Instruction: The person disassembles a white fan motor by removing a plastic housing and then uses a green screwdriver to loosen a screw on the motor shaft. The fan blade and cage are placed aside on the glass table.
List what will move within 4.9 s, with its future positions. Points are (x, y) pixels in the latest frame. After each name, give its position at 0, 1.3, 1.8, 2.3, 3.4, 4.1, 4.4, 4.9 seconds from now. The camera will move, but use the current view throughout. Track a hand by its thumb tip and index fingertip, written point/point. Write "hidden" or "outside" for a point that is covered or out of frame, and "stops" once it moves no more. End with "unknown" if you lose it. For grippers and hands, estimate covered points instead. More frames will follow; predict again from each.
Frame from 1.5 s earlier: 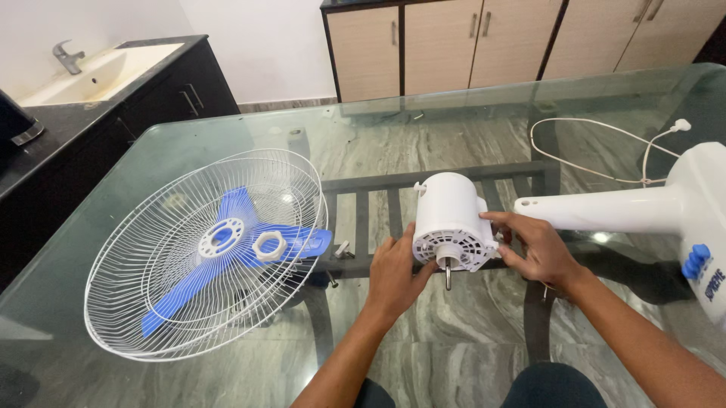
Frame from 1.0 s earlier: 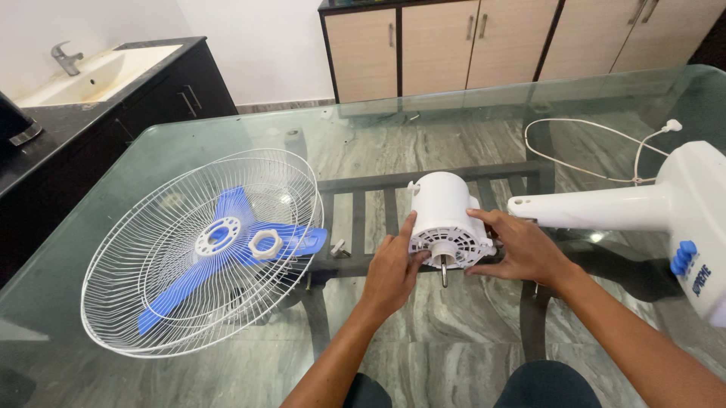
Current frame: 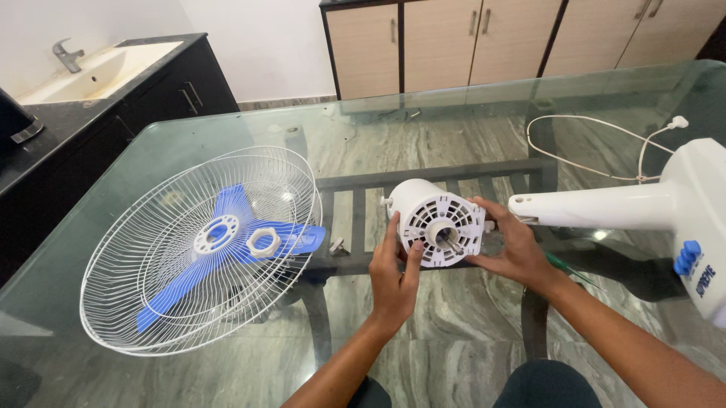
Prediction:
white fan motor: (433, 222) (438, 239) (434, 238) (444, 238) (441, 241) stops
green screwdriver: (565, 269) (565, 269) (530, 255) (482, 179) (463, 168) (460, 169) stops
left hand: (419, 245)/(396, 214) (452, 278)/(397, 210) (450, 276)/(393, 212) (458, 275)/(402, 211) (450, 179)/(450, 192) (444, 205)/(453, 201) stops
right hand: (466, 259)/(475, 198) (525, 231)/(540, 230) (532, 260)/(536, 246) (488, 158)/(492, 145) (460, 173)/(468, 157) (458, 168)/(470, 155) (455, 172)/(466, 157) (455, 176)/(463, 159)

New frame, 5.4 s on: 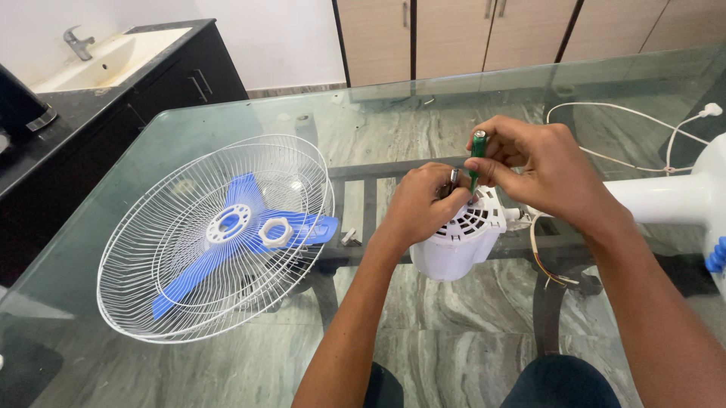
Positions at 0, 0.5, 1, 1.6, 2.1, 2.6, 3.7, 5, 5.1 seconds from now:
left hand: (463, 192)/(466, 195) (460, 191)/(467, 189) (481, 174)/(482, 158) (481, 179)/(480, 171) (485, 180)/(470, 176) (483, 180)/(486, 165) (471, 177)/(486, 163) stops
right hand: (469, 167)/(474, 148) (483, 168)/(468, 146) (485, 154)/(489, 130) (484, 145)/(484, 130) (487, 149)/(477, 133) (494, 146)/(480, 130) (487, 147)/(474, 131) stops

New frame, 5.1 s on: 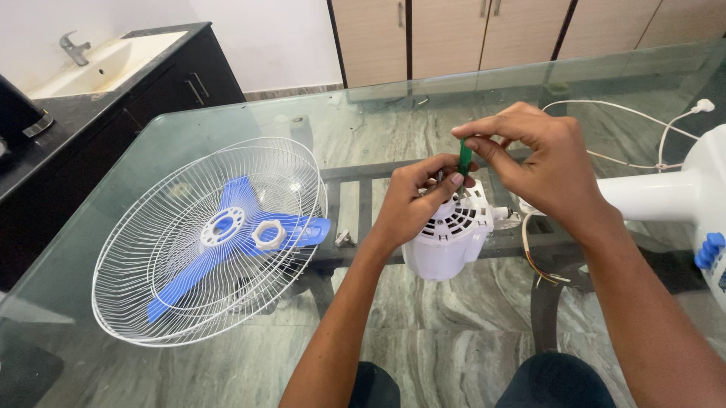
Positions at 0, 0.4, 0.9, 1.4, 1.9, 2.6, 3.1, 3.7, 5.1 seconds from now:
left hand: (459, 176)/(473, 166) (467, 183)/(468, 169) stops
right hand: (473, 146)/(460, 132) (473, 148)/(461, 134) (475, 146)/(459, 131) (475, 146)/(456, 131) (480, 146)/(463, 139) (472, 147)/(465, 137) (472, 148)/(483, 131) (464, 146)/(486, 137) (463, 146)/(479, 132)

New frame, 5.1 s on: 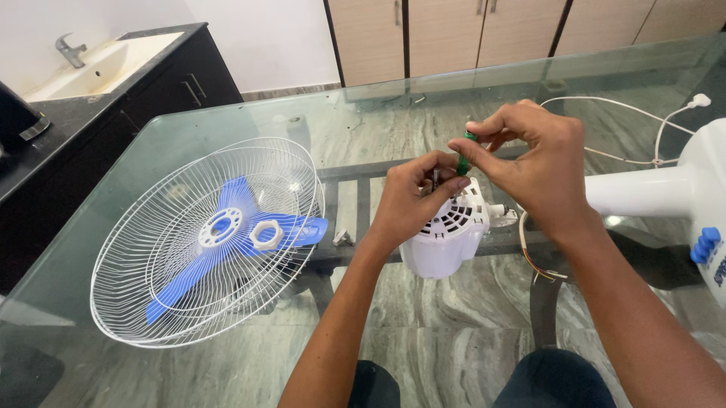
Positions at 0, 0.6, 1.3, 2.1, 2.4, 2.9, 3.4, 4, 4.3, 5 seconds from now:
left hand: (466, 182)/(461, 170) (464, 182)/(464, 169) (470, 187)/(453, 180) (462, 189)/(456, 182) (468, 190)/(452, 186) (460, 190)/(461, 172) (455, 192)/(456, 183) (468, 193)/(451, 186) (470, 192)/(452, 186) (458, 192)/(456, 182)
right hand: (459, 145)/(475, 131) (468, 143)/(465, 121) (461, 144)/(470, 127) (469, 141)/(463, 118) (456, 144)/(475, 129) (469, 139)/(464, 126) (478, 144)/(453, 131) (458, 142)/(468, 115) (455, 150)/(468, 135) (467, 143)/(449, 130)

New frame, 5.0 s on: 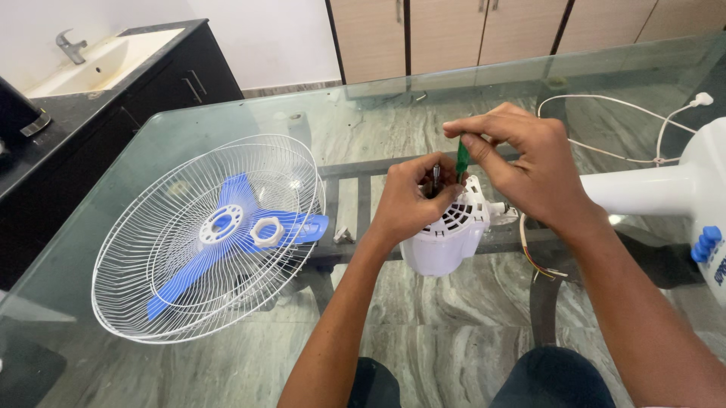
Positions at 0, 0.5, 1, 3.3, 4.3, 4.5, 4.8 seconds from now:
white fan motor: (444, 227) (444, 227) (444, 229) (422, 229) (437, 227) stops
green screwdriver: (462, 162) (460, 162) (458, 158) (438, 165) (453, 159) (458, 161) (459, 161)
left hand: (458, 190)/(456, 180) (459, 190)/(450, 185) (455, 189)/(449, 184) outside (441, 194)/(442, 166) (445, 200)/(449, 182) (445, 200)/(448, 191)
right hand: (468, 141)/(450, 128) (465, 144)/(446, 130) (449, 157)/(439, 127) (428, 160)/(417, 129) (444, 150)/(451, 120) (453, 149)/(462, 128) (461, 150)/(463, 132)

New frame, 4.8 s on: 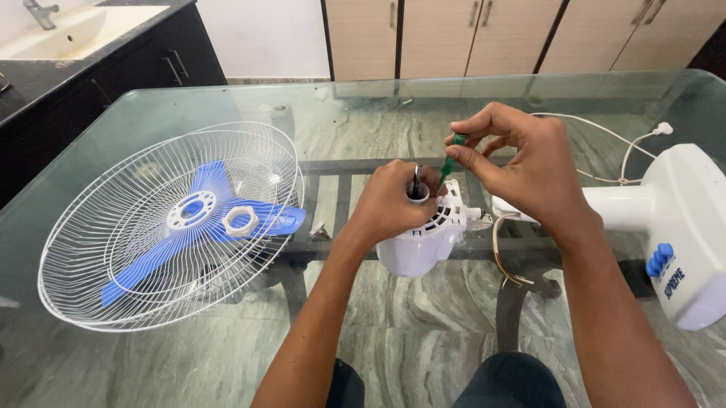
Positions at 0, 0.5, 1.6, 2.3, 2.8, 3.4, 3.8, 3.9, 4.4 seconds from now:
right hand: (452, 153)/(455, 134) (455, 150)/(446, 125) (445, 150)/(446, 126) (447, 146)/(448, 118) (447, 147)/(449, 122) (445, 148)/(456, 126) (447, 144)/(459, 122) (448, 143)/(460, 120) (444, 147)/(452, 125)

